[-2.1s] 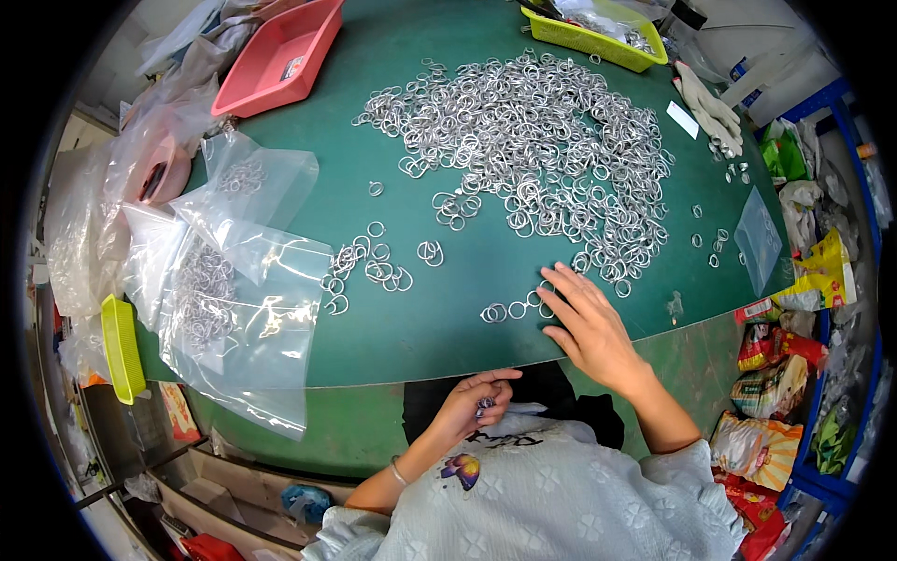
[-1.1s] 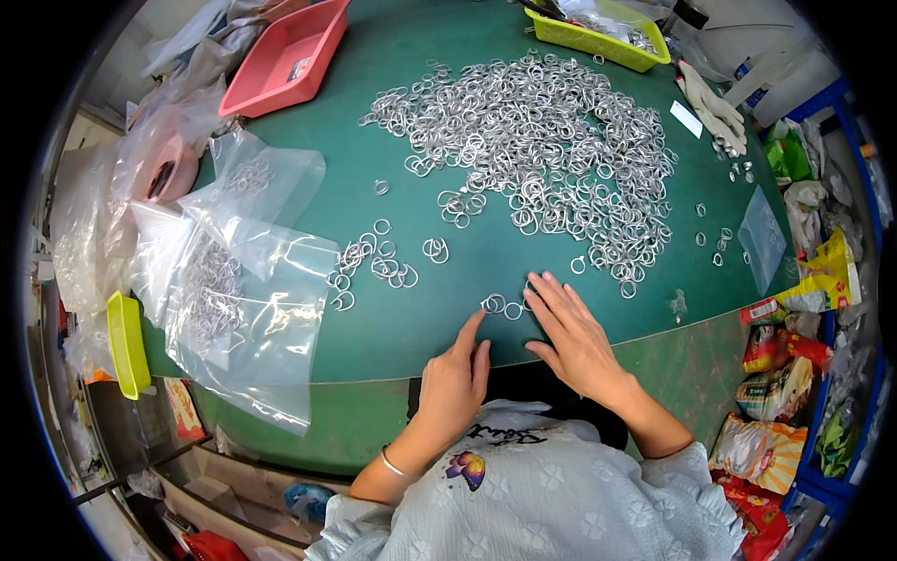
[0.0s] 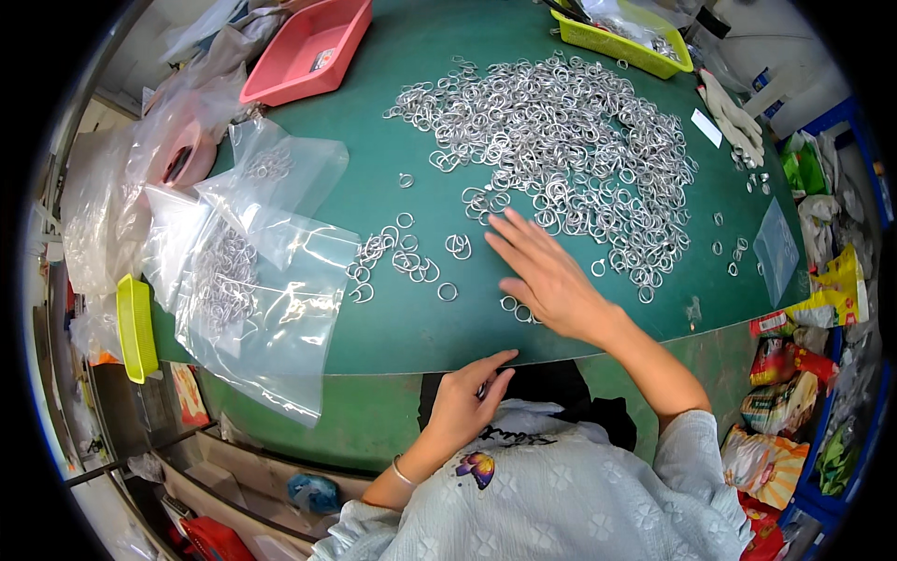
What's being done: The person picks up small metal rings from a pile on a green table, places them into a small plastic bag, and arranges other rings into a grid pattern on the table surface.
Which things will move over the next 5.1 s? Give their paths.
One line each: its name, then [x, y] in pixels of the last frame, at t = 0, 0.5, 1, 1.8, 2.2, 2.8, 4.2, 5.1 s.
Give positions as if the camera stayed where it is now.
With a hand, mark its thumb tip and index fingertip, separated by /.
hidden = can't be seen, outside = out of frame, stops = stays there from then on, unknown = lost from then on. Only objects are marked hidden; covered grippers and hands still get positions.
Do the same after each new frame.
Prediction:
handful of small silver rings: [482, 390] [475, 378] [469, 367] [469, 366] [488, 415] hidden hidden hidden
left hand: [508, 373]/[510, 351] [498, 356]/[500, 335] [489, 343]/[493, 326] [488, 347]/[496, 330] [503, 387]/[524, 379] stops
right hand: [504, 292]/[495, 239] [524, 267]/[510, 229] [523, 242]/[503, 207] [544, 320]/[529, 288] [520, 324]/[506, 286] [446, 236]/[442, 217] [458, 201]/[459, 174] [463, 209]/[451, 190]

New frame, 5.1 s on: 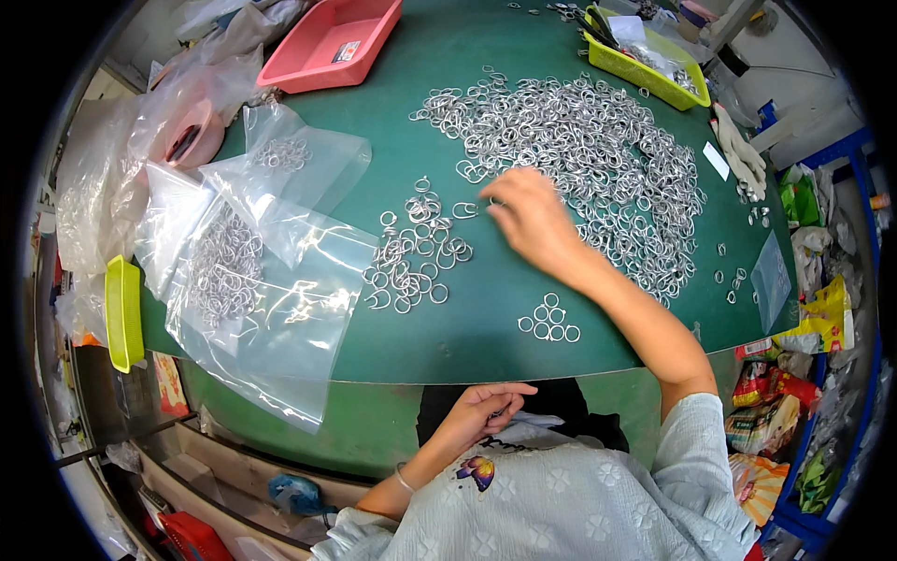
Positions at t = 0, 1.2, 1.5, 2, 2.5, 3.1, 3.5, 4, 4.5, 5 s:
silver ring: [653, 317] [653, 317] [653, 317] [653, 317] [653, 317] [653, 317] [653, 317] [622, 321] hidden hidden
right hand: [488, 221]/[477, 201] [522, 329]/[503, 299] [538, 312]/[518, 292] [545, 305]/[536, 282] [477, 289]/[468, 259] [578, 353]/[580, 325] [597, 339]/[591, 322] [603, 353]/[624, 320] [635, 261]/[647, 231] [566, 288]/[559, 252]

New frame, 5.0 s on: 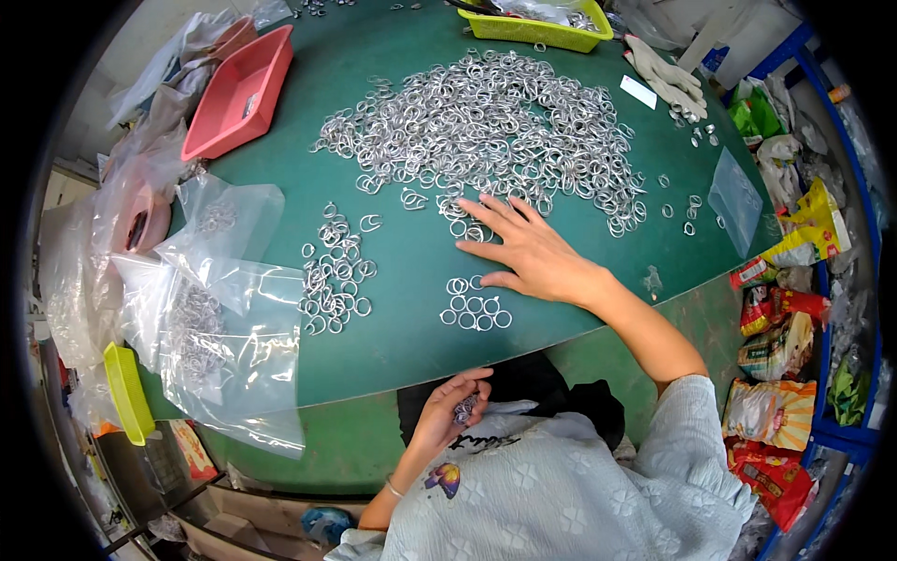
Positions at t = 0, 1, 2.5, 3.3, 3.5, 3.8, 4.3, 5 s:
handful of small silver rings: [465, 408] [466, 403] [462, 405] [485, 397] [503, 388] [510, 387] [508, 371] hidden
left hand: [470, 382]/[488, 372] [466, 377]/[486, 370] [465, 379]/[479, 373] [471, 367]/[515, 358] [492, 358]/[532, 351] [495, 359]/[535, 352] [505, 353]/[524, 328] [463, 329]/[458, 290]
right hand: [491, 269]/[472, 236] [515, 184]/[510, 177] [504, 252]/[500, 245] [556, 348]/[542, 323] [551, 357]/[541, 347] [537, 383]/[532, 370] [558, 321]/[511, 305] [658, 282]/[652, 323]

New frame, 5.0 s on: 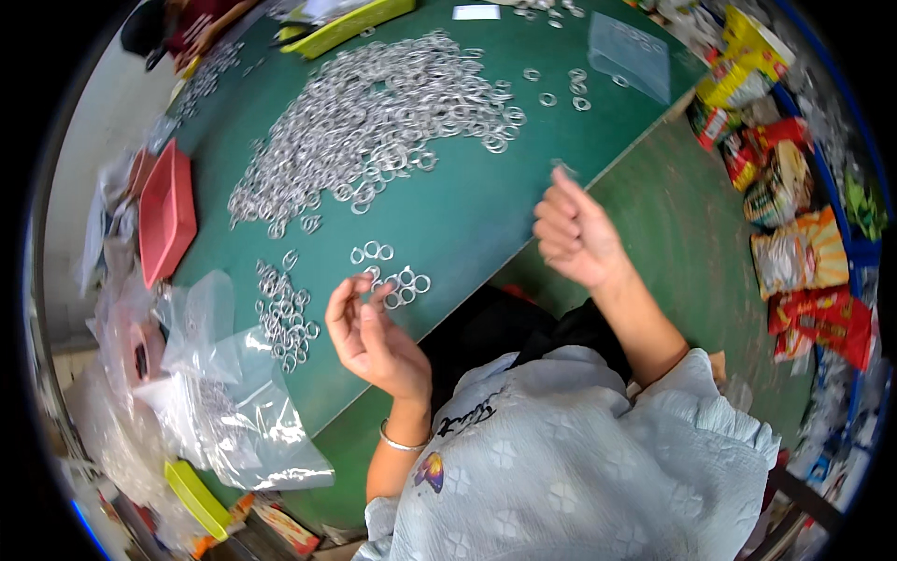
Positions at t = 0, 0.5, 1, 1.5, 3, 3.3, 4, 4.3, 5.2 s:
small silver ring: [619, 80] [619, 80] [619, 80] [620, 80] [576, 87] [577, 73] [574, 77] [550, 99] hidden
left hand: [366, 309]/[344, 278] [386, 268]/[377, 246] [389, 272]/[378, 250] [385, 281]/[377, 262] [399, 286]/[362, 258] [385, 289]/[362, 259] [381, 293]/[375, 267] [381, 296]/[372, 270] [459, 338]/[475, 317]
right hand: [560, 170]/[575, 213] [671, 203]/[666, 226] [618, 213]/[602, 214] [627, 89]/[628, 83] [583, 101]/[582, 92] [592, 85]/[585, 71] [579, 76]/[575, 87] [554, 97]/[549, 107] [397, 241]/[363, 236]

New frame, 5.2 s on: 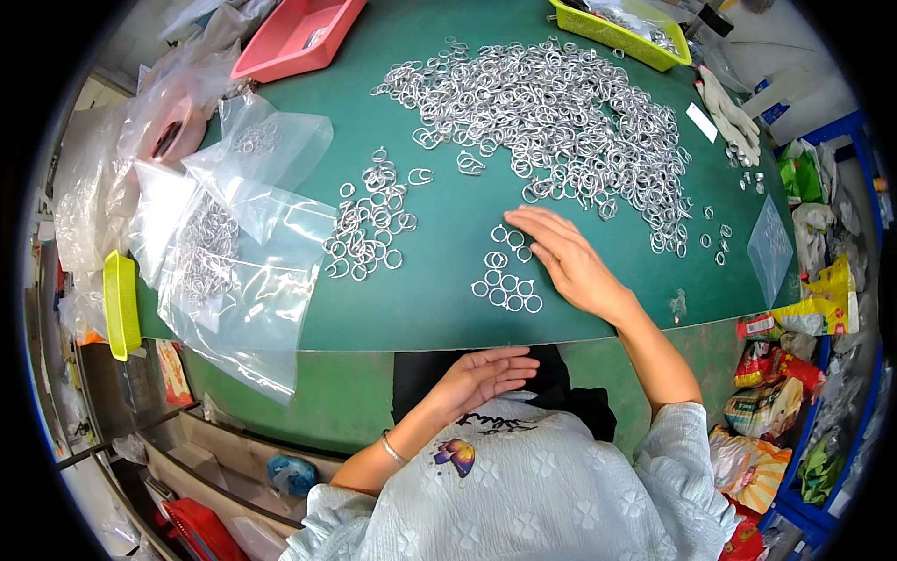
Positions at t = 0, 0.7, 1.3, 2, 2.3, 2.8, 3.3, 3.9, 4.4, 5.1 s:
bunch of round silver rings: [506, 280] [506, 280] [506, 280] [506, 280] [503, 285] [503, 292] [503, 292] [489, 298] [489, 373] [327, 178]
silver ring: [516, 238] [534, 240] [760, 278] hidden hidden hidden hidden hidden hidden hidden
left hand: [507, 362]/[527, 353] [503, 350]/[523, 346] [495, 351]/[513, 342] [501, 332]/[534, 340] [504, 329]/[545, 340] [505, 323]/[550, 334] [506, 326]/[549, 337] [486, 316]/[541, 324] [507, 341]/[533, 346] [317, 165]/[328, 149]
right hand: [534, 252]/[511, 223] [549, 249]/[546, 236] [758, 280]/[760, 281] [517, 268]/[494, 229] [510, 268]/[487, 244] [538, 287]/[509, 261] [545, 323]/[544, 309] [496, 328]/[475, 285] [508, 379]/[487, 375] [542, 298]/[530, 294]

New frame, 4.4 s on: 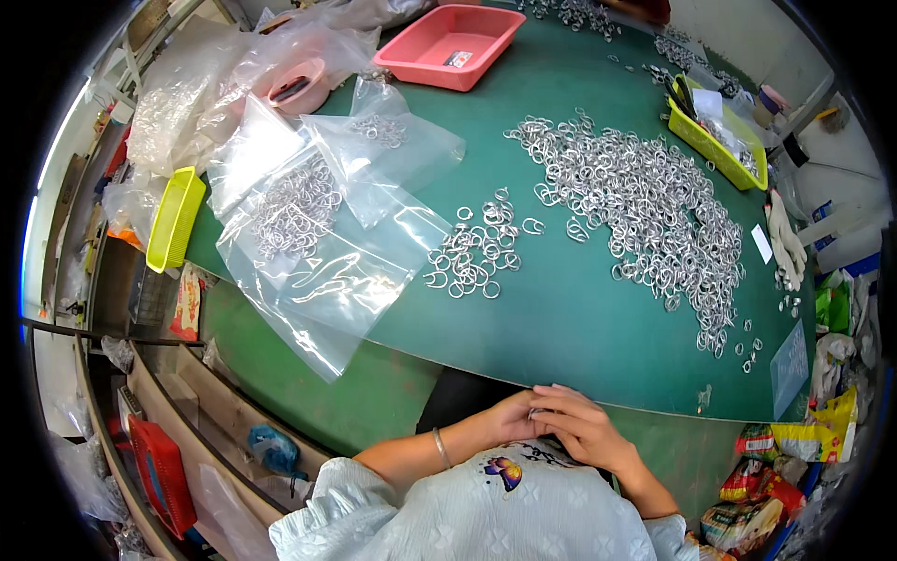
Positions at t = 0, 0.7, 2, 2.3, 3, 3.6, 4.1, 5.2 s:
bunch of round silver rings: [534, 414] [456, 192] [391, 132] stops
left hand: [552, 392]/[571, 403] [450, 176]/[462, 166] [511, 289]/[514, 252] [466, 279]/[493, 250] [543, 289]/[562, 281] [548, 314]/[568, 295] [552, 285]/[575, 263] [553, 398]/[576, 382]
right hand: [553, 422]/[538, 413] [603, 361]/[594, 355] [624, 267]/[649, 235] [581, 329]/[572, 297] [632, 282]/[645, 251] [640, 325]/[652, 299] [654, 317]/[660, 304] [622, 361]/[631, 340]

